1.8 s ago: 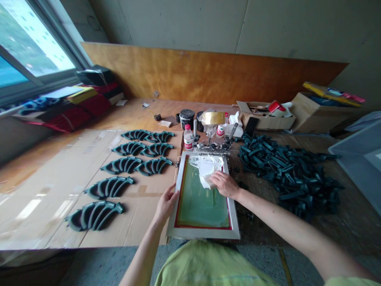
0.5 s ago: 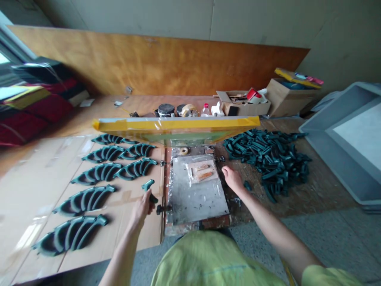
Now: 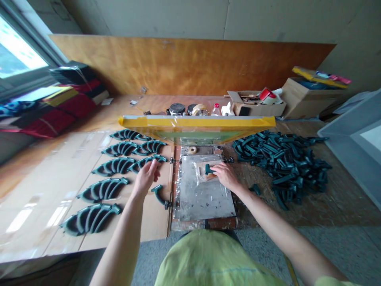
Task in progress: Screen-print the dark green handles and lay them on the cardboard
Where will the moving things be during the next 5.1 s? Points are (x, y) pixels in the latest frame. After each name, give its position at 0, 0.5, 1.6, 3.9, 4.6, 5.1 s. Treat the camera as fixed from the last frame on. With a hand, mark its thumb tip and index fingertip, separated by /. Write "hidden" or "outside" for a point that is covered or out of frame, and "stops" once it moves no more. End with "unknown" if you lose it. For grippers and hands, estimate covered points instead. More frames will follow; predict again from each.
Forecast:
screen-printing frame with green mesh: (196, 129) (200, 179) (199, 187) (204, 179) (200, 187) (200, 188)
small ink-covered squeegee: (200, 136) (200, 136) (204, 172) (204, 140) (209, 173) (206, 161)
dark green curved handle: (211, 169) hidden hidden hidden (148, 199) (148, 199)
left hand: (156, 161)/(161, 164) (157, 169)/(166, 170) (172, 188)/(171, 185) (155, 169)/(166, 171) (174, 189)/(171, 183) (173, 189)/(169, 182)
right hand: (216, 173)/(212, 170) (226, 155)/(223, 158) (210, 172)/(205, 174) (227, 154)/(222, 150) (216, 172)/(211, 175) (208, 165)/(203, 161)

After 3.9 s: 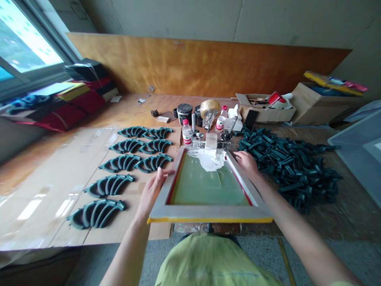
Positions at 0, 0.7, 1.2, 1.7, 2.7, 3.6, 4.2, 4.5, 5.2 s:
screen-printing frame with green mesh: (208, 181) (204, 189) (204, 190) (213, 139) (193, 130) (200, 167) (204, 188) (204, 188) (211, 155)
small ink-covered squeegee: (211, 141) (214, 175) (212, 163) hidden hidden (211, 147) (214, 174) (211, 174) (214, 139)
dark green curved handle: hidden hidden hidden (213, 173) hidden (153, 209) stops
left hand: (164, 169)/(174, 171) (179, 190)/(176, 183) (178, 189)/(174, 182) (160, 140)/(171, 139) unknown
right hand: (234, 157)/(229, 153) (222, 175)/(217, 178) (214, 168)/(209, 163) (225, 163)/(226, 160) (271, 168)/(268, 170) (227, 152)/(226, 146) (222, 173)/(216, 176) (218, 173)/(213, 175) (232, 149)/(232, 148)

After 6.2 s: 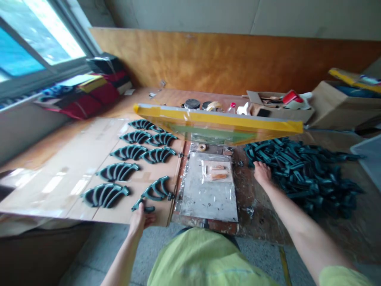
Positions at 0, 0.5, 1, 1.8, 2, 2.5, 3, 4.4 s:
screen-printing frame with green mesh: (214, 127) (214, 127) (208, 171) (203, 185) (202, 185) (204, 184) (223, 130) (223, 130)
small ink-covered squeegee: (216, 135) (216, 135) (216, 135) (215, 172) (209, 168) (215, 141) stops
dark green curved handle: (143, 209) (136, 201) (136, 201) (136, 201) (136, 201) (136, 201) (136, 201) (142, 202)
dark green curved handle: hidden (215, 170) hidden hidden hidden hidden (213, 170) (136, 211)
left hand: (144, 203)/(151, 211) (157, 163)/(161, 169) (158, 157)/(171, 159) (176, 186)/(175, 179) (175, 186)/(175, 180) (168, 172)/(173, 169) (170, 142)/(175, 141) (164, 191)/(154, 193)
right hand: (257, 168)/(254, 165) (219, 173)/(216, 171) (232, 161)/(229, 154) (216, 173)/(216, 175) (215, 172)/(211, 172) (221, 138)/(222, 126) (217, 173)/(216, 169) (247, 159)/(248, 151)

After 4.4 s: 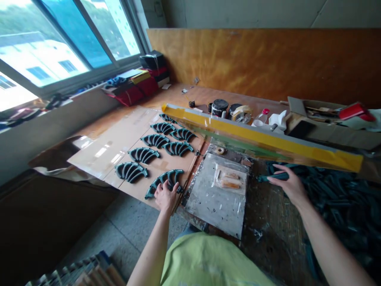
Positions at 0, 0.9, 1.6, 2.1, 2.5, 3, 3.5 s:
screen-printing frame with green mesh: (244, 141) (244, 141) (233, 149) (213, 190) (214, 190) (213, 189) (231, 153)
small ink-covered squeegee: (235, 148) (235, 148) (235, 148) (234, 156) (225, 181) (226, 168) (234, 143)
dark green curved handle: (177, 177) (180, 165) stops
dark green curved handle: (170, 179) (174, 164) stops
dark green curved handle: (163, 180) (169, 162) stops
dark green curved handle: (156, 186) (162, 163) stops
dark green curved handle: (150, 193) (156, 166) stops
dark green curved handle: (274, 177) (224, 176) (227, 177) hidden hidden hidden (226, 178)
left hand: (176, 183)/(167, 182) (178, 172)/(172, 168) (177, 130)/(192, 137) (190, 177)/(190, 169) (190, 177)/(191, 171) (190, 176)/(191, 170) (181, 131)/(193, 138)
right hand: (269, 177)/(273, 168) (227, 181)/(224, 174) (255, 172)/(252, 168) (232, 161)/(232, 157) (231, 182)/(227, 184) (226, 173)/(224, 169) (244, 174)/(245, 171)

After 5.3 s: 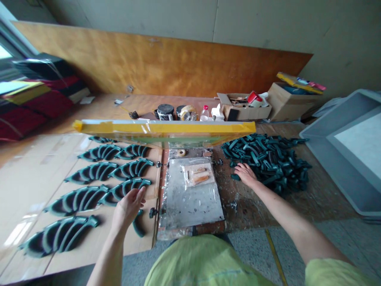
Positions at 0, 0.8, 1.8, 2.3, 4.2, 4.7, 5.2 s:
screen-printing frame with green mesh: (173, 133) (188, 179) (188, 191) (187, 184) (183, 133) (188, 191) (187, 190)
small ink-covered squeegee: (188, 140) (188, 140) (191, 174) (192, 144) hidden (191, 151) (198, 175)
dark green curved handle: (236, 177) hidden hidden hidden hidden (115, 233) (115, 233)
left hand: (146, 189)/(144, 197) (140, 176)/(149, 178) (159, 196)/(157, 187) (137, 176)/(150, 176) (119, 141)/(139, 148) (158, 200)/(151, 189) (159, 200)/(156, 191)
right hand: (239, 175)/(234, 174) (213, 161)/(213, 161) (199, 175)/(195, 177) (203, 142)/(201, 133) (197, 180)/(192, 177) (196, 155)/(194, 145) (202, 176)/(199, 179)

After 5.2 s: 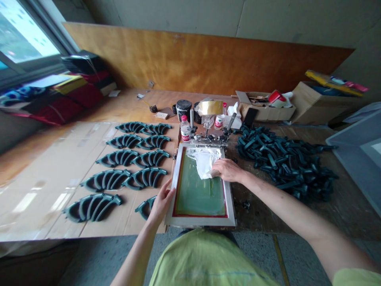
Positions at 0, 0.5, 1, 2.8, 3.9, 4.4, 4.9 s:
screen-printing frame with green mesh: (201, 184) (201, 185) (208, 128) (219, 127) (202, 184) stops
small ink-covered squeegee: (213, 171) (209, 156) hidden hidden (209, 143) (207, 169) (208, 173)
left hand: (176, 189)/(172, 181) (175, 187)/(171, 179) (156, 129)/(169, 133) (141, 185)/(146, 193) (170, 179)/(171, 175) (175, 185)/(174, 180) (174, 185)/(173, 179)
right hand: (216, 172)/(214, 175) (210, 161)/(207, 156) (223, 159)/(225, 156) (240, 170)/(240, 165) (225, 149)/(224, 141) (214, 170)/(210, 172) (212, 173)/(207, 173)

